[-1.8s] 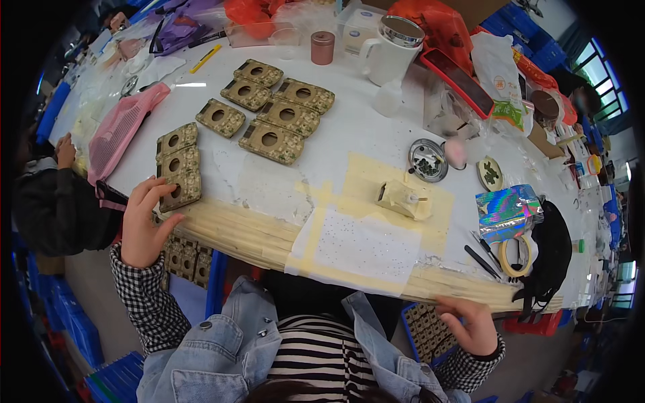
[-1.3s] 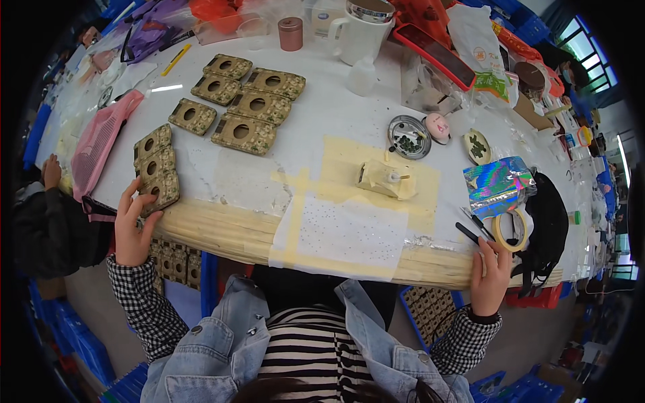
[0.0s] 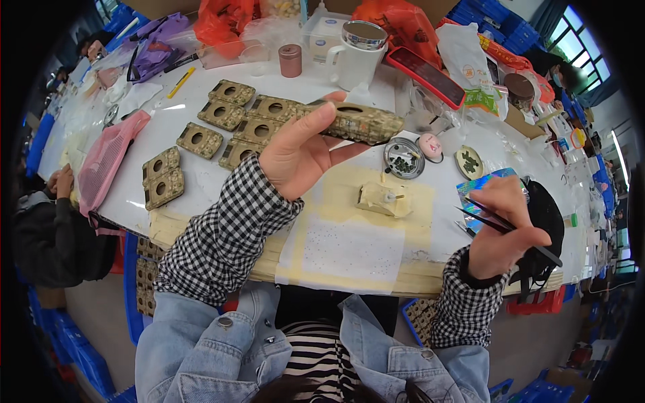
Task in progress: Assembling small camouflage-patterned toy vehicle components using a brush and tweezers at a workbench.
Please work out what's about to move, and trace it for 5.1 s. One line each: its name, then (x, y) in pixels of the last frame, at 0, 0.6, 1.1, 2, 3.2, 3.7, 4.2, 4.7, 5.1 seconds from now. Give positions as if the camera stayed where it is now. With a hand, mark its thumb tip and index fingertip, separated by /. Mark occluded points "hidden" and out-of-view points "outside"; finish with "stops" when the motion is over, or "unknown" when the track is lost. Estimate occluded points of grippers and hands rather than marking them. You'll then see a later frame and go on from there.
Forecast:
camouflage toy tank hull: (355, 123) (335, 153) (337, 155) (366, 187) (367, 185) (365, 183) (340, 150) (338, 140) (339, 139)
black tweezers: (509, 230) (436, 217) (426, 223) (451, 225) (431, 225) (467, 227) (428, 226) (439, 225) (387, 274)
thin glue applicator with tan handle: (397, 197) (397, 197) (398, 197) (419, 194) (400, 196) (449, 194) (400, 196) stops
left hand: (318, 102)/(350, 97) (314, 128)/(342, 135) (315, 130)/(340, 135) (345, 148)/(369, 148) (345, 150)/(371, 150) (342, 146)/(369, 147) (309, 124)/(343, 129) (302, 118)/(332, 119) (304, 118)/(332, 121)
right hand: (540, 227)/(482, 192) (415, 196)/(415, 187) (406, 202)/(411, 191) (422, 196)/(423, 182) (401, 196)/(403, 185) (455, 193)/(453, 186) (410, 196)/(416, 188) (414, 208)/(426, 181) (360, 274)/(364, 249)

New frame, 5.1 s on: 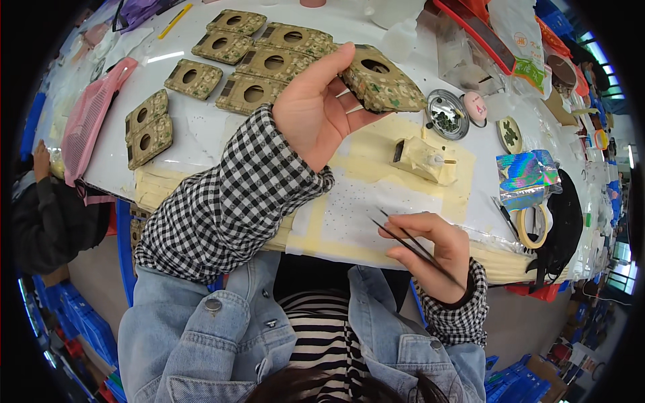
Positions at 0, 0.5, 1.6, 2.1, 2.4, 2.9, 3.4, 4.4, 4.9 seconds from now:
camouflage toy tank hull: (381, 79) (385, 80) hidden (387, 80) (387, 81) (387, 82) (387, 81) (401, 122) (400, 121)
black tweezers: (418, 250) (413, 209) (409, 212) (413, 211) (411, 211) (409, 210) (417, 211) (497, 176) (494, 178)
right hand: (391, 251)/(398, 220) (386, 206)/(373, 203) (382, 209)/(369, 208) (389, 207)/(373, 209) (384, 209)/(371, 207) (385, 207)/(370, 207) (394, 206)/(377, 207) (482, 163)/(450, 146) (475, 164)/(447, 145)

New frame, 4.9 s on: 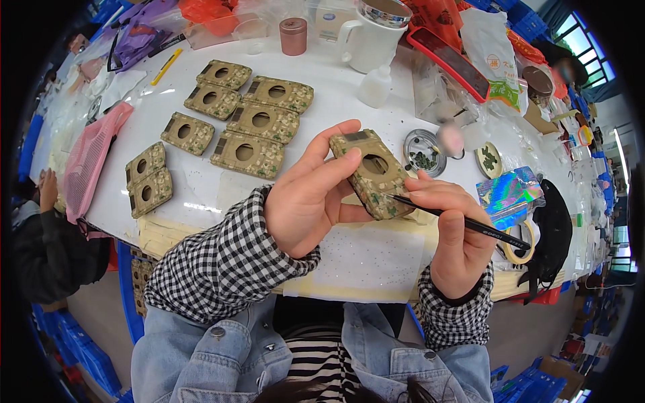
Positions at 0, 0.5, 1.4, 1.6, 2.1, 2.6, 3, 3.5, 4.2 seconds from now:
left hand: (354, 148)/(361, 129) (355, 148)/(361, 128) (357, 149)/(360, 130) (378, 172)/(359, 134) (378, 189)/(357, 138) (378, 184)/(362, 140) (375, 178)/(361, 138) stops

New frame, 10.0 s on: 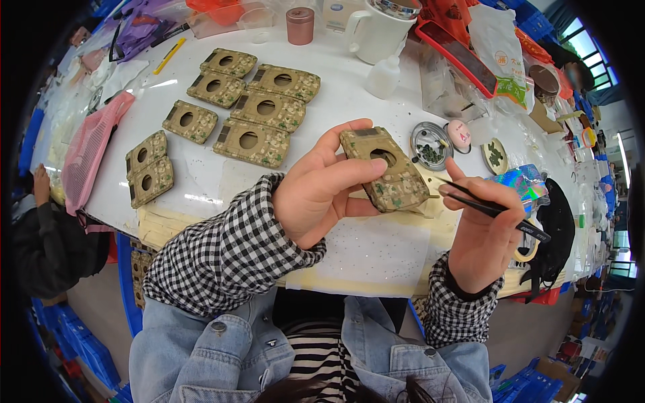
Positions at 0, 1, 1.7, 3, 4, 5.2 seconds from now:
camouflage toy tank hull: (384, 168) (383, 160) (396, 179) (376, 147) (366, 138) (367, 142)
black tweezers: (492, 209) (462, 227) (478, 218) (480, 218) (456, 250) (458, 246)
thin glue applicator with tan handle: (433, 196) (431, 194) (441, 189) (450, 193) (429, 191) (429, 191)
left hand: (379, 161)/(371, 130) (370, 141)/(367, 126) (380, 159)/(386, 137) (352, 125)/(368, 115) (344, 116)/(363, 115) (341, 119)/(365, 118)
right hand: (522, 216)/(474, 177) (441, 201)/(450, 194) (451, 188)/(447, 180) (459, 192)/(467, 190) (440, 245)/(428, 239) (445, 237)/(428, 241)

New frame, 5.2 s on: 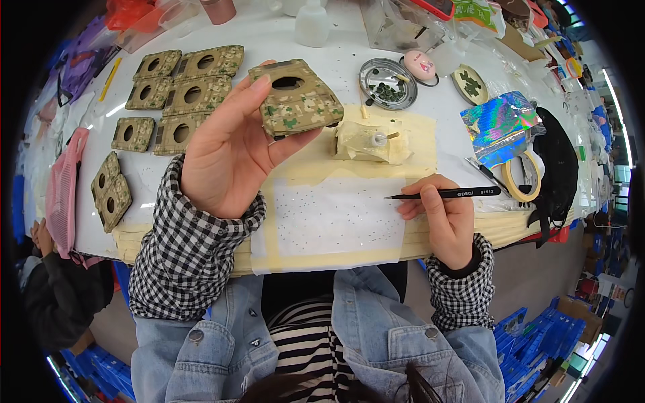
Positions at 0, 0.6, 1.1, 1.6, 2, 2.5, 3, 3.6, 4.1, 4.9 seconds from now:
black tweezers: (443, 193) (456, 198) (449, 201) (448, 201) (448, 201) (448, 214) (444, 226) (441, 229) (441, 226) (433, 255)
right hand: (424, 186)/(407, 194) (439, 190)/(421, 192) (428, 195)/(413, 200) unknown

